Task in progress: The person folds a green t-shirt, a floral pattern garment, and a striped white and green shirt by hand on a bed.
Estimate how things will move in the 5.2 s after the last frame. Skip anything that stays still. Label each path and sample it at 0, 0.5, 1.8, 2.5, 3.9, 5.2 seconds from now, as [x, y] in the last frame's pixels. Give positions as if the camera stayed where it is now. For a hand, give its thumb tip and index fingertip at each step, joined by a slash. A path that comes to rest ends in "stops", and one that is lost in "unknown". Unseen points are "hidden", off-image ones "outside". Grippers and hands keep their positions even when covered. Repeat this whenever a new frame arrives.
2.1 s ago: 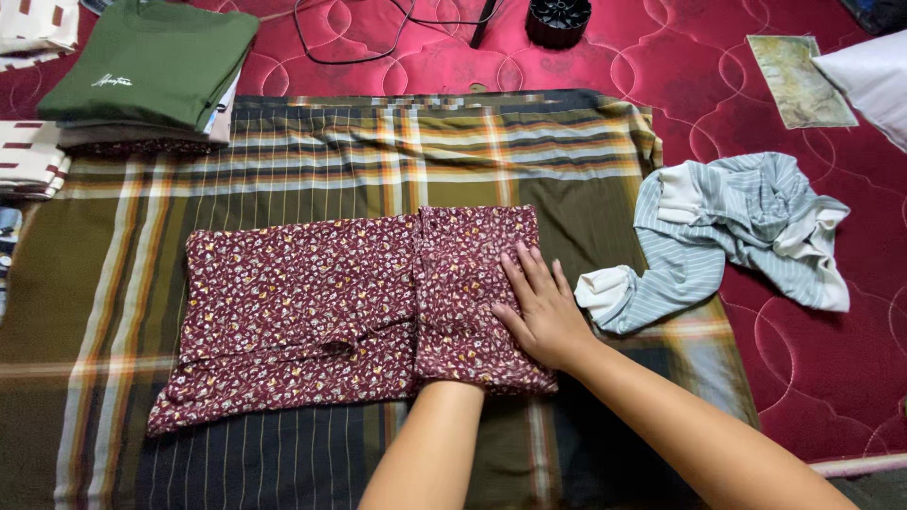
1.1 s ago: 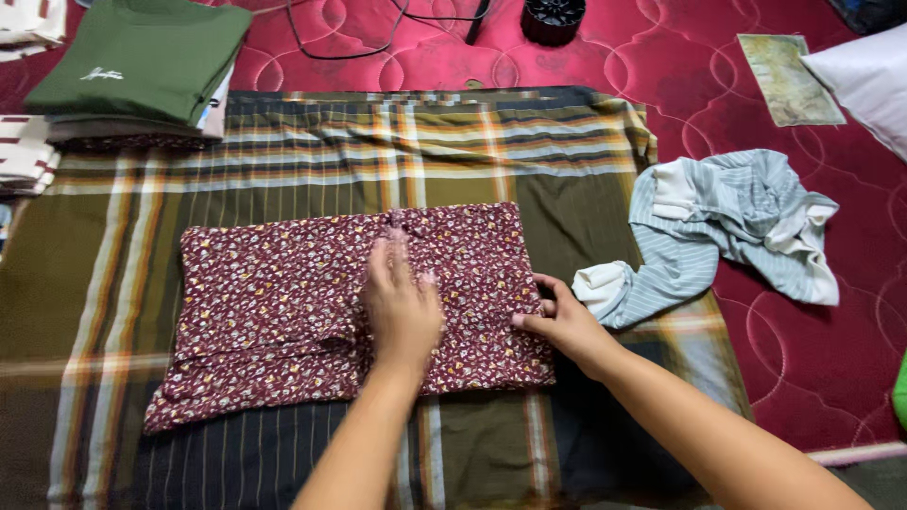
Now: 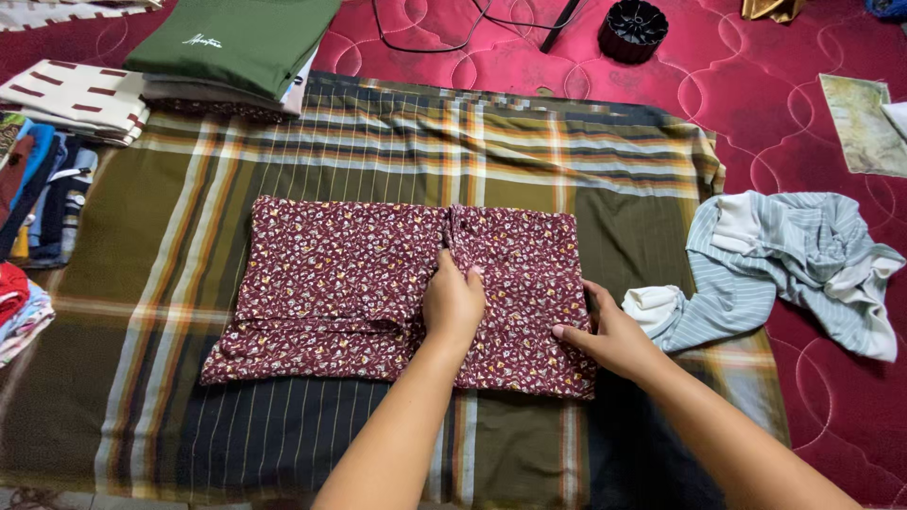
maroon floral garment: [408, 297] [400, 294] [418, 291] [462, 301] [399, 291] [400, 293]
left hand: [474, 269]/[446, 253] [456, 282]/[420, 265] [626, 253]/[623, 196] [606, 301]/[571, 257] [395, 213]/[435, 215] [436, 245]/[407, 215]
right hand: [556, 327]/[581, 278] [556, 329]/[582, 283] [630, 272]/[599, 261] [675, 263]/[641, 253] [471, 421]/[454, 349] [538, 287]/[579, 243]

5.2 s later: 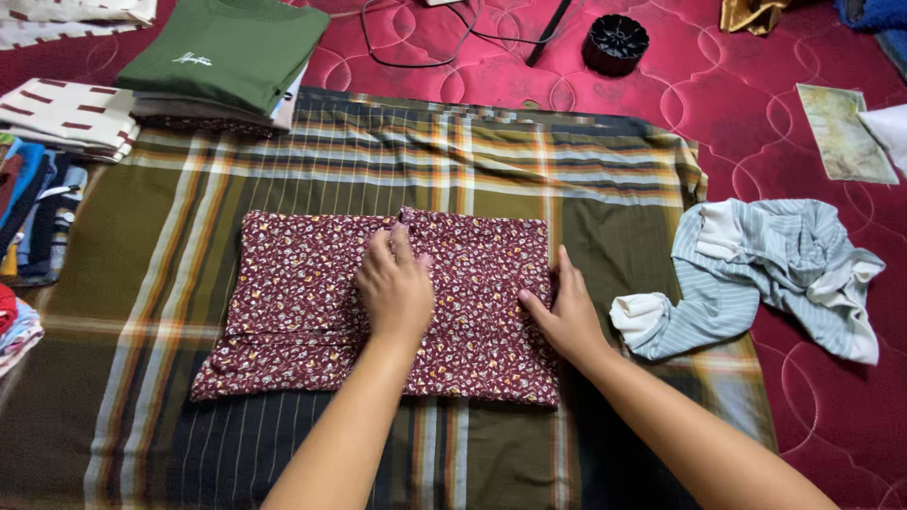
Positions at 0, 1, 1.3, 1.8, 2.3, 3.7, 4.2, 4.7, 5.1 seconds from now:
maroon floral garment: [390, 305] [328, 279] [335, 280] [311, 287] [375, 265] [403, 302] [400, 288] [380, 244] [328, 159]
left hand: [424, 256]/[395, 227] [363, 292]/[402, 268] [327, 323]/[370, 290] [280, 303]/[319, 269] [308, 255]/[323, 248] [340, 266]/[304, 236] [327, 315]/[308, 309] [273, 228]/[295, 227] [229, 124]/[241, 131]
right hand: [526, 295]/[565, 251] [229, 315]/[253, 250] [323, 275]/[346, 233] [354, 294]/[411, 249] [354, 317]/[367, 265] [423, 274]/[444, 230] [451, 321]/[486, 287] [457, 233]/[450, 237] [380, 129]/[380, 131]

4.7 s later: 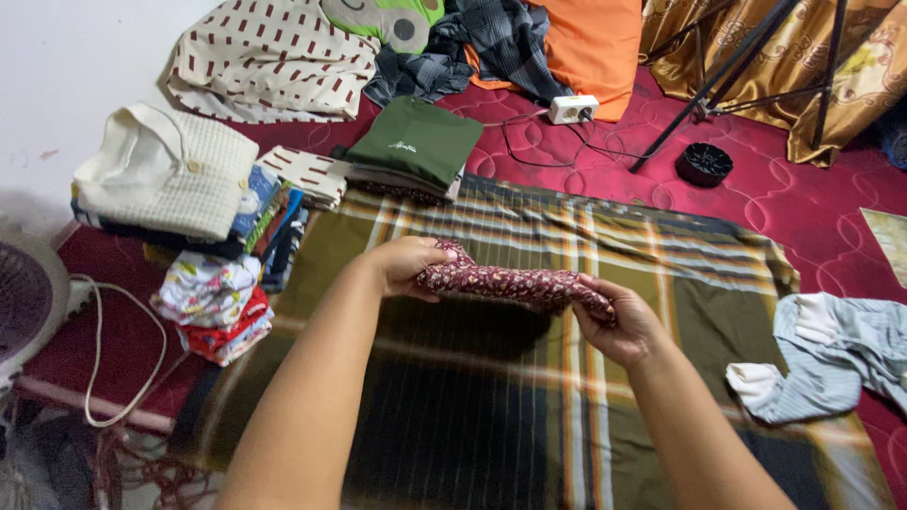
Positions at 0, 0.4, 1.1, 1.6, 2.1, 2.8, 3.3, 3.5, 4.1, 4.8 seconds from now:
maroon floral garment: [510, 283] [473, 217] [417, 137] stops
green and white striped shirt: [833, 351] [833, 351] [833, 351] [833, 351] [867, 364] [845, 312] [605, 304] [535, 302] [507, 303] [507, 303]
olive plaid cloth: [517, 347] [517, 347] [517, 347] [517, 347] [517, 347] [514, 356] [487, 356] [485, 363] [496, 365] [537, 346]
left hand: [449, 257]/[455, 261] [419, 186]/[419, 191] [414, 182]/[383, 166] [455, 252]/[432, 226] [519, 352]/[493, 317] [625, 377]/[618, 371] [533, 282]/[545, 282] [462, 287]/[433, 274] [588, 373]/[580, 337] [721, 294]/[711, 262]
right hand: [588, 276]/[581, 279] [534, 199]/[532, 200] [476, 233]/[494, 207] [591, 310]/[594, 274] [827, 370]/[848, 371] [897, 289]/[891, 265] [690, 359]/[688, 325] [669, 398]/[678, 333] [827, 451]/[829, 456] [846, 492]/[858, 503]

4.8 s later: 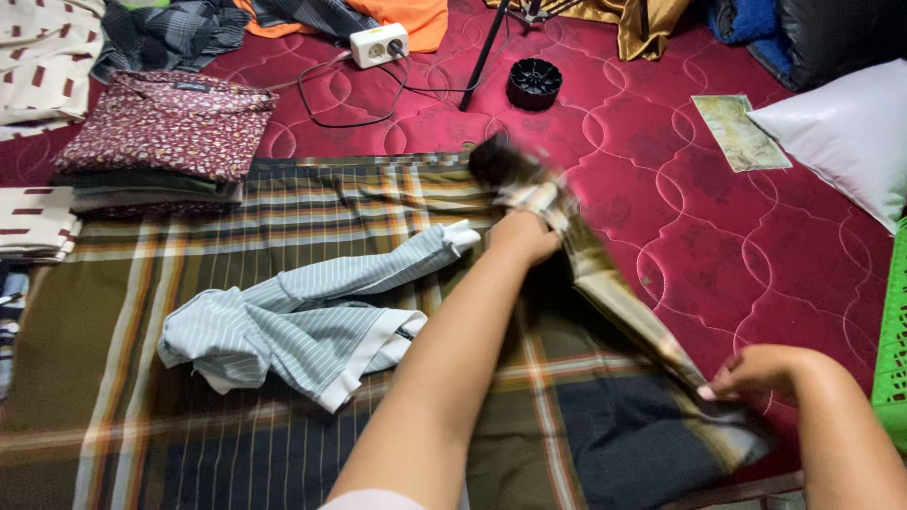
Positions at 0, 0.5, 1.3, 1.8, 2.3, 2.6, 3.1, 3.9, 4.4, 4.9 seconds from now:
green and white striped shirt: [305, 319] [305, 319] [305, 319] [379, 330] [406, 341] [466, 366] [540, 323] [637, 390] [405, 328] [464, 320]
olive plaid cloth: [368, 354] [376, 344] [350, 377] [359, 455] stops
left hand: [557, 234]/[546, 197] [585, 345]/[569, 298] [495, 365]/[484, 319] [443, 357]/[415, 328] [363, 303]/[372, 285] [629, 389]/[616, 359] [548, 351]/[564, 328] [639, 456]/[662, 436] [279, 318]/[296, 306] [469, 336]/[438, 275]
right hand: [703, 397]/[717, 399] [688, 295]/[719, 257] [642, 294]/[657, 259] [454, 379]/[460, 343] [518, 312]/[524, 281] [468, 343]/[459, 314] [504, 236]/[495, 211] [551, 222]/[555, 196] [584, 273]/[553, 246] [507, 303]/[488, 285]

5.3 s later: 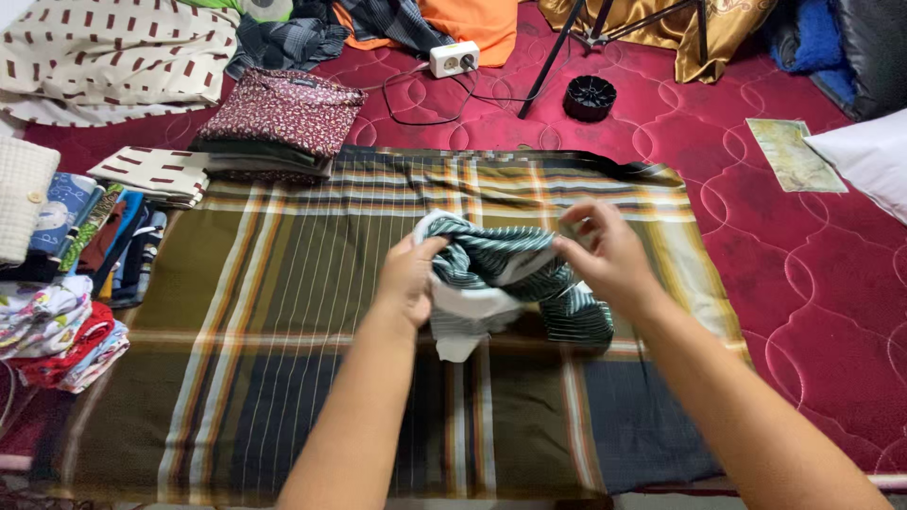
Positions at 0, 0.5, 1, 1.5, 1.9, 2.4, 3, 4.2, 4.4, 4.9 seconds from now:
green and white striped shirt: [503, 276] [561, 243] [557, 262] [593, 300] [521, 284] [502, 289] [486, 270] [336, 139] [378, 210] [433, 277]
left hand: [445, 235]/[449, 224] [571, 306]/[588, 255] [652, 341]/[674, 291] [577, 262]/[577, 233] [342, 235]/[357, 240] [394, 239]/[433, 232] [378, 280]/[386, 263] [185, 160]/[190, 151] [317, 297]/[332, 289] [358, 288]/[335, 249]
right hand: [560, 243]/[566, 225] [534, 230]/[525, 227] [537, 269]/[529, 261] [588, 248]/[574, 242] [669, 249]/[639, 250] [566, 277]/[574, 231] [603, 223]/[585, 197] [480, 149]/[440, 114] [564, 211]/[543, 198] [493, 325]/[531, 328]

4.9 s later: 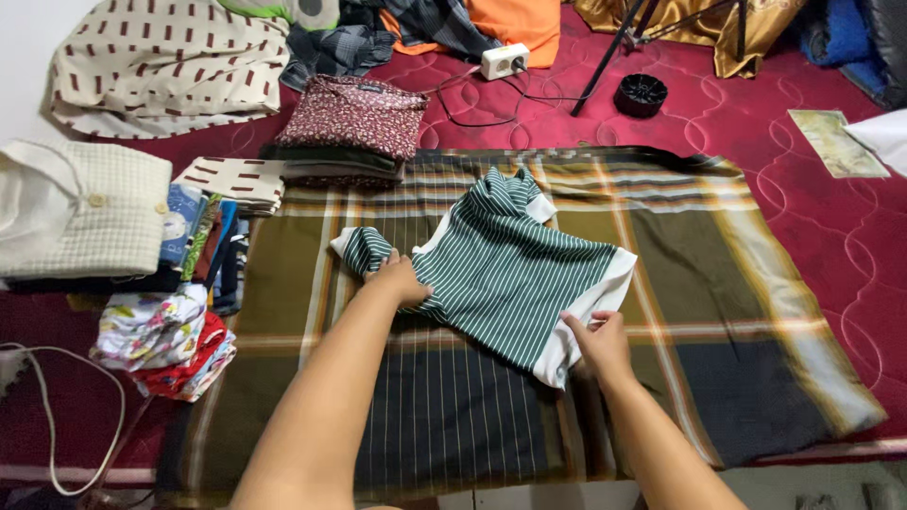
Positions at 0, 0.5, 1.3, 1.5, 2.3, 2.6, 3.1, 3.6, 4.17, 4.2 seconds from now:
green and white striped shirt: [503, 276] [508, 260] [496, 244] [487, 234] [515, 225] [498, 259] [503, 278] [500, 255] [495, 243] [496, 247]
left hand: [433, 290]/[403, 253] [441, 246]/[429, 244] [431, 225]/[438, 236] [388, 195]/[401, 213] [437, 257]/[428, 278] [446, 346]/[436, 326] [448, 421]/[418, 417] [411, 234]/[415, 257] [414, 254]/[405, 261] [415, 259]/[404, 266]
right hand: [564, 320]/[598, 321] [593, 315]/[590, 318] [621, 279]/[613, 279] [699, 248]/[682, 243] [640, 263]/[636, 273] [618, 306]/[616, 322] [620, 335]/[620, 325] [595, 262]/[591, 262] [607, 232]/[615, 236] [606, 237]/[615, 240]

